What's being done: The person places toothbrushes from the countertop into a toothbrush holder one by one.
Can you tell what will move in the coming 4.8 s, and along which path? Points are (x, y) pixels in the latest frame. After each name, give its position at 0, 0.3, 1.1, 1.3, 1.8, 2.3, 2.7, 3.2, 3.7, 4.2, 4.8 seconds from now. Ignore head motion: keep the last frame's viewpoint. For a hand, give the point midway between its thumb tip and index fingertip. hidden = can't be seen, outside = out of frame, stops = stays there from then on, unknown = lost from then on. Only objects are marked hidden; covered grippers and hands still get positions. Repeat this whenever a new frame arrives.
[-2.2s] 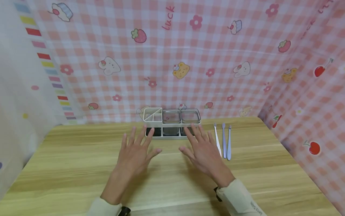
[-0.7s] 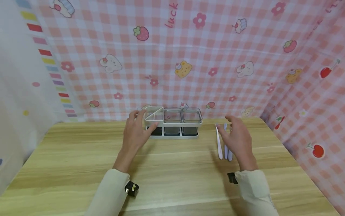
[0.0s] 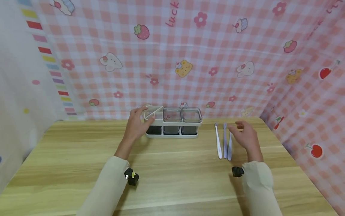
light blue toothbrush: (230, 143) (230, 143) (230, 143) (230, 143) (230, 144) (231, 143) (232, 143) (231, 139) (228, 132) (226, 124) (223, 112)
right hand: (229, 123) (230, 123) (230, 125) (229, 127) (227, 132) (228, 133) (228, 131) (229, 127) (229, 120) (228, 111) (227, 102)

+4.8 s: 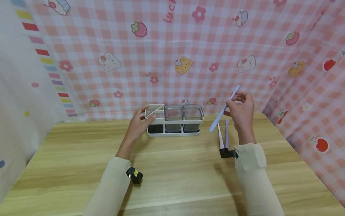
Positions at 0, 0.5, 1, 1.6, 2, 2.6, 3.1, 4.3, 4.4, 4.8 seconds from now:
light blue toothbrush: (224, 109) (217, 99) (208, 89) (190, 88) (179, 93) (172, 95) (169, 99) (163, 111) stops
right hand: (228, 98) (221, 91) (213, 82) (195, 80) (183, 85) (175, 88) (171, 94) (166, 104) stops

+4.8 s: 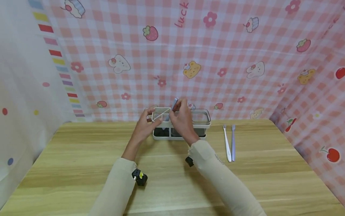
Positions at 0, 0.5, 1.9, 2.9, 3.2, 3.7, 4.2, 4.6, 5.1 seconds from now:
right hand: (173, 108) (173, 108) (182, 112) (204, 110) (209, 110) (220, 111) (224, 115) (224, 118) (228, 122)

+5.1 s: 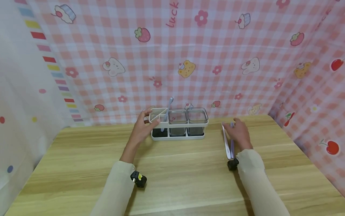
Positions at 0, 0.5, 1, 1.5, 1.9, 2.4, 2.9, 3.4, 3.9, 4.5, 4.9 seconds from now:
purple toothbrush: (232, 141) (231, 140) (232, 140) (233, 139) (231, 133) (225, 122) (219, 116) (216, 110) (214, 103) (211, 96) (207, 94)
right hand: (226, 120) (227, 130) (228, 130) (229, 128) (230, 121) (225, 111) (220, 105) (218, 99) (219, 96) (216, 89) (213, 87)

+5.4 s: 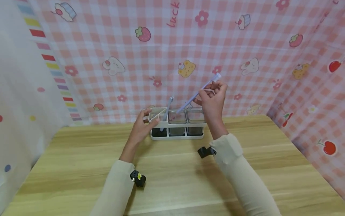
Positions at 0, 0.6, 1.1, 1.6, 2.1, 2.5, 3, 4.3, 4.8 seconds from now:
purple toothbrush: (198, 94) (188, 94) (182, 97) (178, 99) (173, 103) (172, 105) (169, 108) (166, 113) (167, 116)
right hand: (204, 87) (193, 88) (186, 90) (180, 94) (175, 99) (174, 100) (171, 104) (167, 112) (170, 112)

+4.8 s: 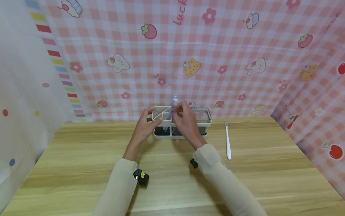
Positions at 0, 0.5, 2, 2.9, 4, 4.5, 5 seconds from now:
right hand: (174, 111) (176, 111) (195, 113) (205, 112) (219, 115) (221, 120) (223, 127)

